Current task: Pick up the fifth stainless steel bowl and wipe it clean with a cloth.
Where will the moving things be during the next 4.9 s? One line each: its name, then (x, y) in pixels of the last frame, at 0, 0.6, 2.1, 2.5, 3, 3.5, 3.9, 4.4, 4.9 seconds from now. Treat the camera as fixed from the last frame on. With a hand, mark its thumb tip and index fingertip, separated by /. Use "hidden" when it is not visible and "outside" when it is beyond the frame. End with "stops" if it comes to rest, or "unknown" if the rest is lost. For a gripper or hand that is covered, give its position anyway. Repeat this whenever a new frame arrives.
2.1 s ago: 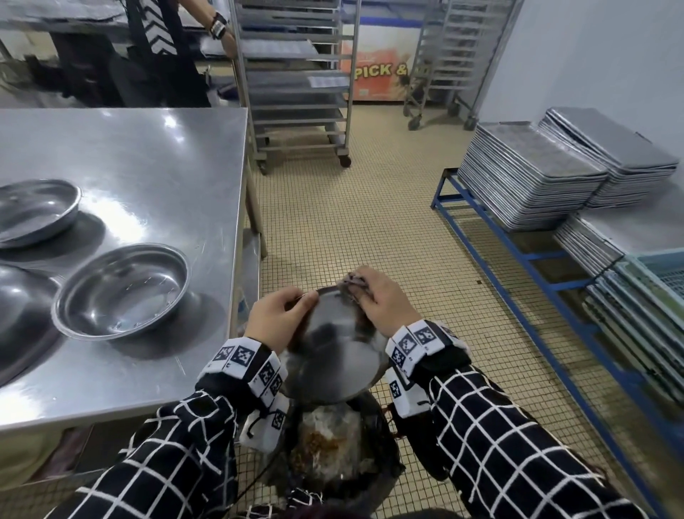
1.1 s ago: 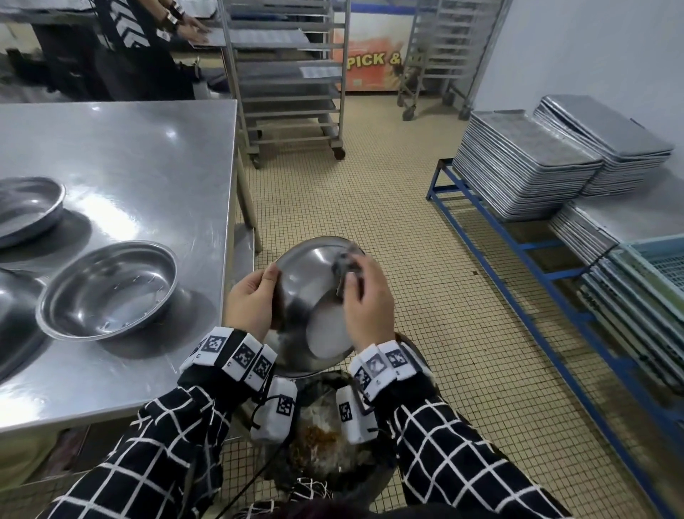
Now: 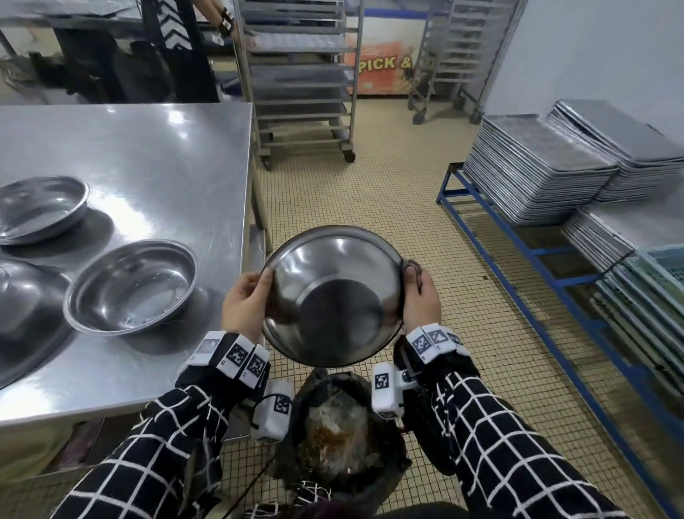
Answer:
shallow steel bowl with sticker: (333, 295) (337, 322) (349, 280) (360, 300) (352, 303) (356, 284) (350, 236) (335, 262) (353, 265)
grey-brown cloth: (413, 272) (358, 248) (424, 275) (421, 257) (430, 264) (398, 313) (396, 312) (409, 275) (327, 272)
left hand: (271, 269)/(275, 277) (316, 260)/(315, 278) (278, 245)/(295, 255) (317, 266)/(322, 261) (317, 264)/(321, 279) (332, 266)/(319, 289) (322, 276)/(315, 267) (292, 252)/(296, 248) (304, 243)/(307, 245)
right hand: (410, 266)/(403, 266) (364, 249)/(362, 245) (424, 265)/(414, 268) (418, 255)/(412, 261) (439, 258)/(433, 262) (398, 285)/(390, 284) (398, 281)/(398, 273) (415, 272)/(407, 270) (338, 298)/(315, 284)

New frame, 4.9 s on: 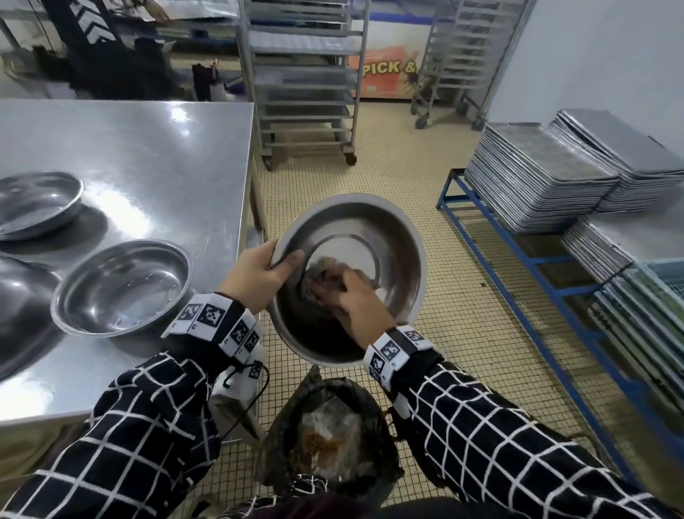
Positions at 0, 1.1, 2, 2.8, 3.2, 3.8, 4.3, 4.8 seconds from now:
shallow steel bowl with sticker: (348, 273) (333, 238) (328, 228) (314, 250) (295, 221) (296, 216) (303, 201) (317, 216)
grey-brown cloth: (323, 278) (333, 327) (350, 289) (407, 243) (380, 263) (298, 276) (314, 273) (396, 209)
left hand: (299, 249)/(302, 251) (284, 238)/(285, 243) (278, 231)/(282, 231) (253, 236)/(257, 236) (263, 267)/(259, 248) (249, 238)/(251, 222) (256, 224)/(258, 208) (268, 233)/(272, 222)
right hand: (333, 305)/(310, 290) (341, 324)/(334, 312) (324, 307)/(320, 281) (377, 249)/(397, 237) (360, 252)/(374, 248) (261, 299)/(268, 268) (280, 293)/(279, 269) (384, 216)/(403, 200)

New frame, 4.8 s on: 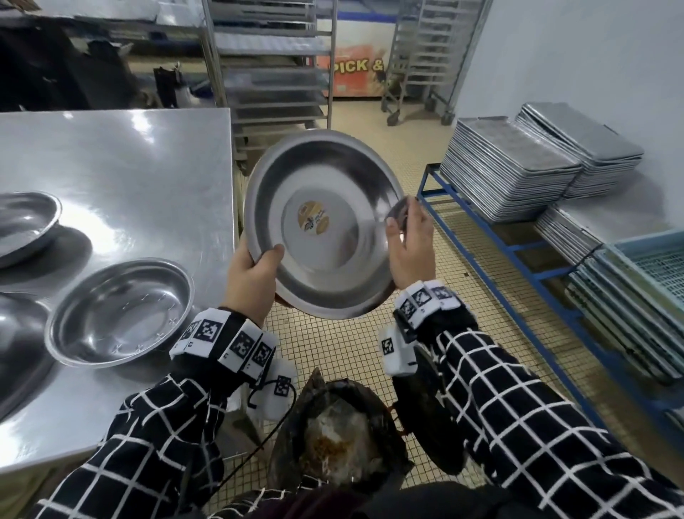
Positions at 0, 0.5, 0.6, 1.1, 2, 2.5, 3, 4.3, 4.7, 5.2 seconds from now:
shallow steel bowl with sticker: (325, 224) (331, 211) (329, 205) (299, 214) (303, 194) (325, 239) (317, 215) (293, 217) (304, 220) (314, 238)
grey-brown cloth: (399, 212) (413, 236) (410, 242) (358, 232) (334, 267) (406, 208) (401, 235) (342, 262) (358, 249) (384, 212)
left hand: (279, 245)/(285, 234) (295, 248)/(239, 201) (308, 253)/(273, 216) (255, 249)/(253, 225) (253, 218)/(256, 204) (266, 242)/(272, 232) (286, 255)/(274, 242) (250, 240)/(248, 219) (260, 244)/(261, 223) (261, 251)/(264, 237)
right hand: (389, 219)/(404, 202) (399, 230)/(401, 235) (394, 232)/(395, 235) (351, 238)/(351, 222) (315, 286)/(304, 264) (393, 206)/(395, 204) (384, 230)/(385, 235) (315, 281)/(307, 279) (342, 267)/(340, 260) (380, 220)/(384, 204)

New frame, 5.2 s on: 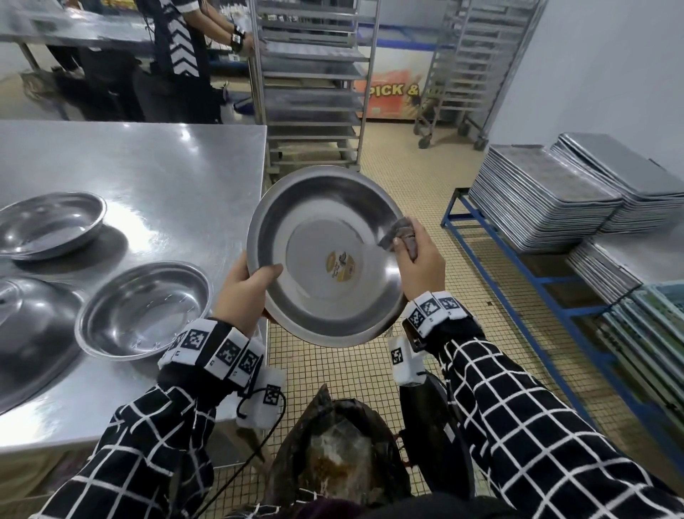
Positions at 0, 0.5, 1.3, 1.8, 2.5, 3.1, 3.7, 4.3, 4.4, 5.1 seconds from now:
shallow steel bowl with sticker: (329, 256) (338, 250) (328, 242) (322, 243) (339, 239) (329, 244) (333, 221) (324, 224) (326, 222) (278, 222)
grey-brown cloth: (401, 235) (414, 250) (407, 248) (403, 238) (419, 228) (408, 228) (411, 234) (399, 240) (401, 240) (361, 236)
left hand: (277, 264)/(281, 251) (291, 268)/(291, 254) (295, 261)/(301, 266) (267, 249)/(283, 252) (289, 249)/(305, 252) (265, 235)/(288, 242) (316, 259)/(320, 265) (310, 260)/(321, 278) (316, 261)/(322, 272) (230, 245)/(247, 244)
right hand: (396, 243)/(402, 227) (412, 249)/(409, 261) (400, 245)/(399, 251) (398, 238)/(395, 245) (416, 229)/(413, 236) (405, 231)/(403, 236) (406, 233)/(405, 238) (394, 237)/(392, 241) (397, 237)/(395, 241) (354, 236)/(354, 240)

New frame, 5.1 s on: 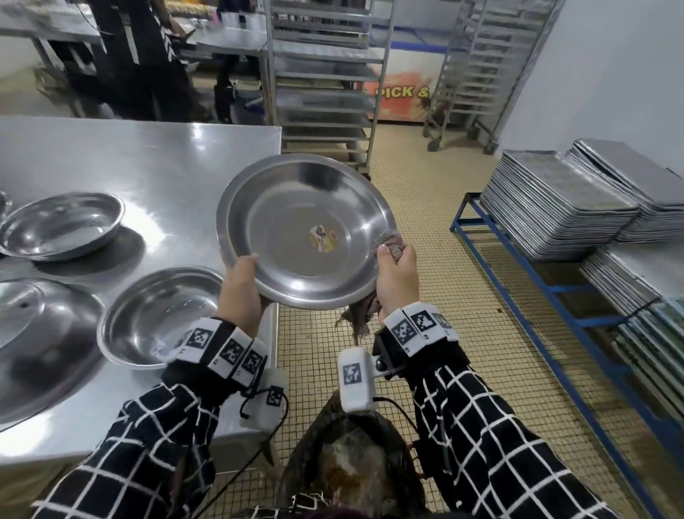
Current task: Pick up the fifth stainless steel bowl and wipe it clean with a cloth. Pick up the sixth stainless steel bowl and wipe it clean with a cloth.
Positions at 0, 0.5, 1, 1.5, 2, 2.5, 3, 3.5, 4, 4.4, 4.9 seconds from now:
shallow steel bowl with sticker: (308, 231) (275, 224) (201, 236) (185, 207) (191, 223) stops
grey-brown cloth: (391, 247) (358, 243) (284, 222) (249, 197) (244, 208) (215, 212) (37, 278) outside outside outside (262, 314)
large deep steel bowl: (32, 342) (32, 342) (32, 342) (32, 342) (32, 342) (32, 342) (32, 342) outside outside outside (109, 418)
left hand: (259, 254)/(275, 253) (248, 259)/(228, 248) (125, 247)/(125, 239) (136, 225)/(133, 220) (148, 243)/(133, 235) (91, 236)/(78, 226) outside outside outside outside outside/(81, 387)
right hand: (385, 247)/(384, 250) (350, 243)/(351, 246) (278, 223)/(280, 226) (241, 196)/(246, 199) (240, 208)/(245, 214) (199, 185)/(208, 177) (28, 250)/(28, 248) (9, 299)/(14, 298) (0, 351)/(7, 343) (11, 334)/(11, 317) (267, 315)/(276, 302)

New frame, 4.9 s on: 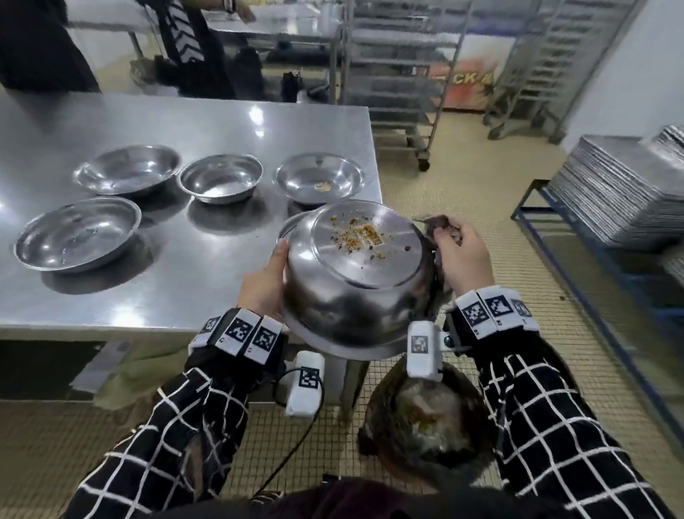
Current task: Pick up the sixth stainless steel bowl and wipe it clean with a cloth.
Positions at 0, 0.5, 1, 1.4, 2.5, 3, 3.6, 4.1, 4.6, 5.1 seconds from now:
grey-brown cloth: (438, 228) (520, 239) (457, 230) (480, 253) (487, 243) (495, 227) (489, 224) (492, 238) (516, 270) (503, 217)
large deep steel bowl: (358, 276) (427, 276) (417, 270) (408, 264) (437, 262) (444, 264) (438, 257) (435, 253) (450, 254) (460, 275)
left hand: (290, 229)/(300, 274) (381, 256)/(375, 271) (379, 253)/(380, 264) (378, 244)/(380, 251) (409, 235)/(422, 243) (414, 232)/(428, 241) (412, 227)/(425, 238) (407, 223)/(419, 235) (420, 220)/(432, 233) (458, 229)/(470, 238)
right hand: (447, 226)/(446, 221) (529, 226)/(522, 217) (476, 243)/(465, 231) (482, 232)/(475, 221) (490, 266)/(486, 239) (493, 235)/(493, 212) (484, 231)/(492, 207) (487, 252)/(494, 225) (522, 254)/(511, 258) (487, 237)/(479, 220)

